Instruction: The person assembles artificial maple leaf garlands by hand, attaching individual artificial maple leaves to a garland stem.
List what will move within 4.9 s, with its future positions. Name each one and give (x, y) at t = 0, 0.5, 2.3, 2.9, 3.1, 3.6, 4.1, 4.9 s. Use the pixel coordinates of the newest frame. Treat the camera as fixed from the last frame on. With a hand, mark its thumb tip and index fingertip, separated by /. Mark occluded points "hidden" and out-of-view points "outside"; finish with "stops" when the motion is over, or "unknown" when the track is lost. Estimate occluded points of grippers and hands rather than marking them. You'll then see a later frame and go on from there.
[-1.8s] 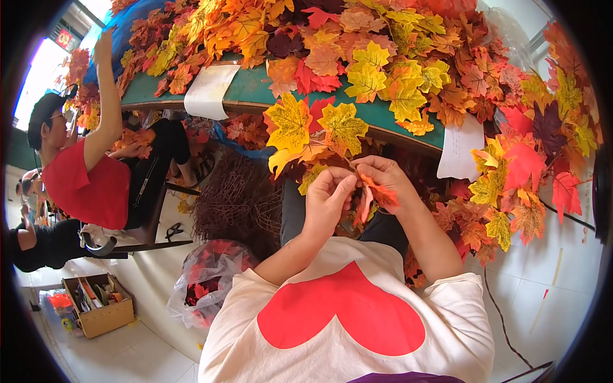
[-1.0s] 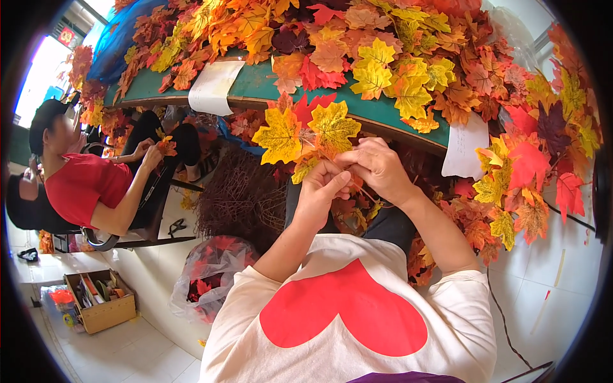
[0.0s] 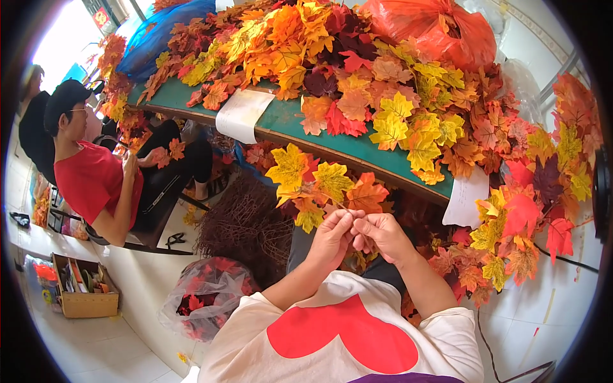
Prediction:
garland stem with yellow and orange leaves: (311, 187) (298, 177) (320, 177) (321, 177) (322, 179) (330, 179) (324, 179) (297, 169)
red-orange maple leaf: (367, 193) (348, 189) (382, 178) (384, 179) (385, 181) (395, 189) (371, 175) (317, 170)
light orange maple leaf: (316, 114) (311, 113) (376, 237) (378, 238) (378, 239) (381, 240) (357, 220) (301, 197)
left hand: (346, 215)/(354, 215) (321, 199)/(328, 198) (364, 199)/(363, 201) (366, 201)/(366, 203) (368, 202)/(367, 205) (372, 212)/(375, 209) (357, 219)/(362, 209) (307, 206)/(305, 192)
right hand: (362, 219)/(358, 232) (318, 123)/(318, 119) (377, 214)/(381, 208) (378, 215)/(383, 209) (378, 215)/(383, 210) (382, 215)/(384, 212) (382, 194)/(362, 188) (493, 127)/(497, 125)

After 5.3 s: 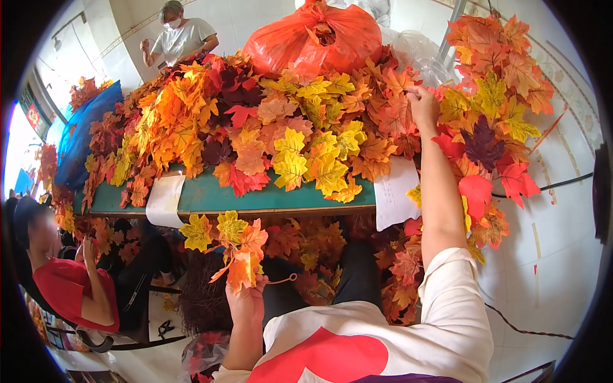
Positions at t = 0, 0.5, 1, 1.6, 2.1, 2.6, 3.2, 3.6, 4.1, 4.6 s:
garland stem with yellow and orange leaves: (226, 243) (226, 236) (253, 229) (268, 240) (264, 235) (268, 230) (271, 233) (272, 234) stops
red-orange maple leaf: (253, 237) (259, 217) (287, 210) (291, 217) (295, 223) (308, 225) (307, 230) (308, 232) (316, 233) (316, 231)
light orange maple leaf: (241, 268) (251, 257) (275, 254) (284, 263) (264, 267) (260, 255) (265, 262) (265, 264) (284, 264) (284, 267)
coral maple leaf: (398, 112) (391, 121) (297, 290) (317, 264) (317, 294) (311, 294) (315, 289) (321, 295) stops
left hand: (244, 274)/(242, 262) (250, 262)/(250, 249) (269, 250)/(277, 242) (284, 257)/(290, 249) (275, 260)/(284, 248) (280, 273)/(286, 246) (286, 265)/(288, 252) (286, 267)/(290, 255) (292, 267)/(296, 258) (290, 271)/(297, 261)
right hand: (408, 92)/(409, 87) (387, 105)/(385, 102) (299, 269)/(301, 265) (293, 239)/(286, 229) (299, 271)/(282, 253) (306, 280)/(288, 270) (305, 273)/(304, 257) (305, 275)/(302, 258) (307, 275)/(308, 257) (308, 269)/(304, 256)

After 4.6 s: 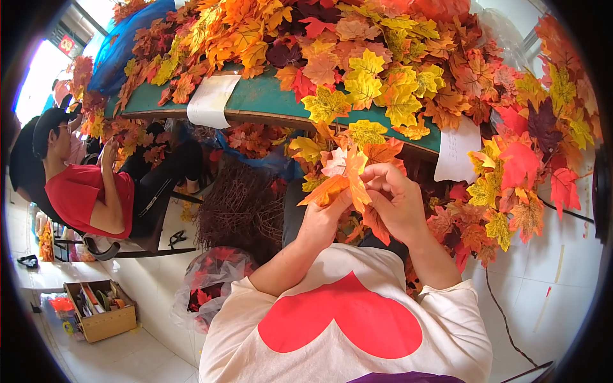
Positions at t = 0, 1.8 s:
garland stem with yellow and orange leaves: (343, 144) (359, 163)
light orange maple leaf: (340, 183) (368, 191)
left hand: (346, 188)/(355, 181) (358, 182)/(369, 175)
right hand: (365, 191)/(366, 176) (433, 177)/(413, 174)

